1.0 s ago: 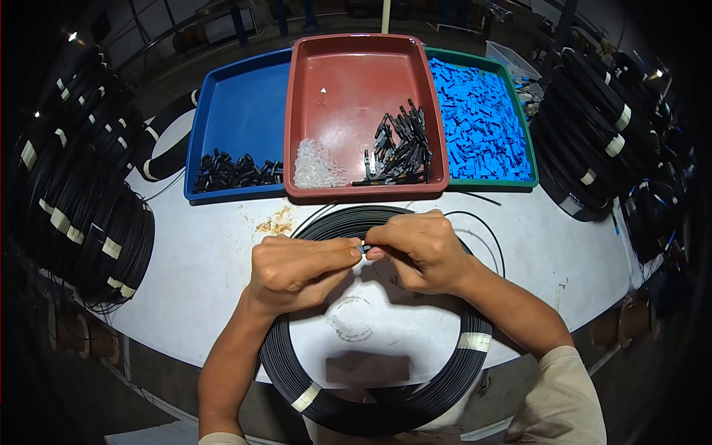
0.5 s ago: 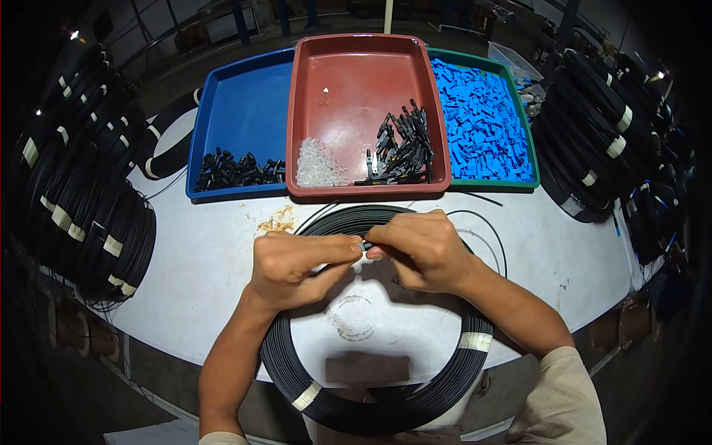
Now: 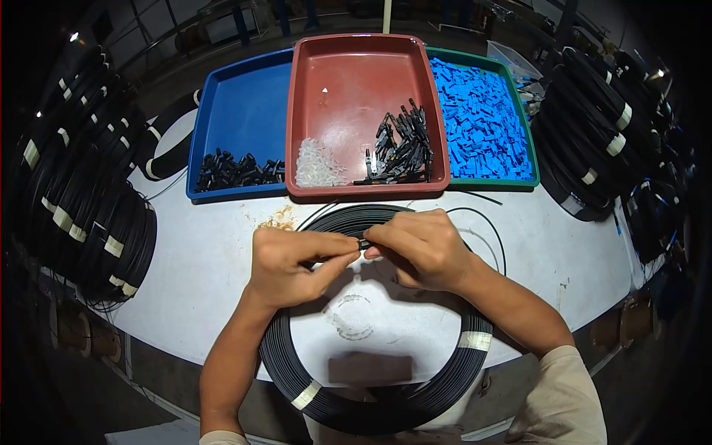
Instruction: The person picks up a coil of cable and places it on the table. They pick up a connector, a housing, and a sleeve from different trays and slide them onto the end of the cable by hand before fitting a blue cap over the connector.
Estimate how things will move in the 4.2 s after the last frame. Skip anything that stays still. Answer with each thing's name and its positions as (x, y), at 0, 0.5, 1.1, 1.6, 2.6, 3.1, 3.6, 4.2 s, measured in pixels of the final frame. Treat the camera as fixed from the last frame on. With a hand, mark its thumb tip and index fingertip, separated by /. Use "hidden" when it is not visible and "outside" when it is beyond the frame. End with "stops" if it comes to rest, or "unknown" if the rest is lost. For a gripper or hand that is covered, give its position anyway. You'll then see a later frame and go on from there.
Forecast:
left hand: (346, 256)/(352, 243) (347, 258)/(353, 244) (349, 254)/(350, 242) (351, 263)/(359, 252) (351, 260)/(363, 253) (356, 260)/(357, 253) stops
right hand: (374, 251)/(374, 237) (377, 255)/(371, 239) (379, 254)/(374, 235) (382, 256)/(373, 242) (381, 256)/(372, 242) (383, 262)/(374, 239) (388, 253)/(375, 240) (387, 262)/(376, 243)

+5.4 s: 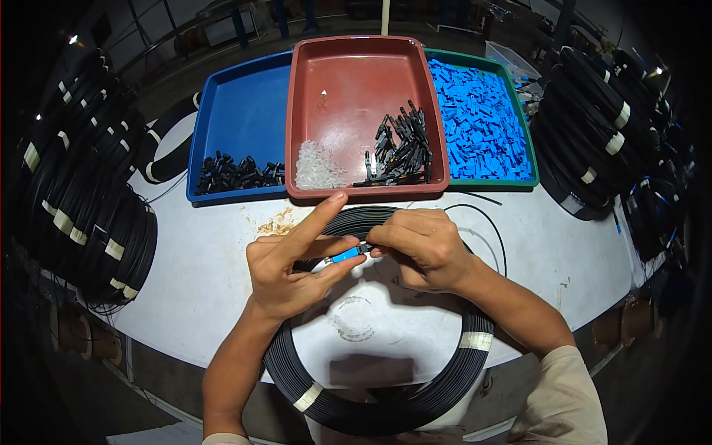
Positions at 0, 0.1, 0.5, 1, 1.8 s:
left hand: (358, 256)/(345, 197) (358, 258)/(348, 205) (357, 259)/(356, 251) (354, 267)/(360, 261) (355, 254)/(328, 173)
right hand: (385, 254)/(374, 239) (382, 253)/(374, 239) (374, 251)/(371, 236) (382, 256)/(373, 245) (374, 239)/(371, 202)

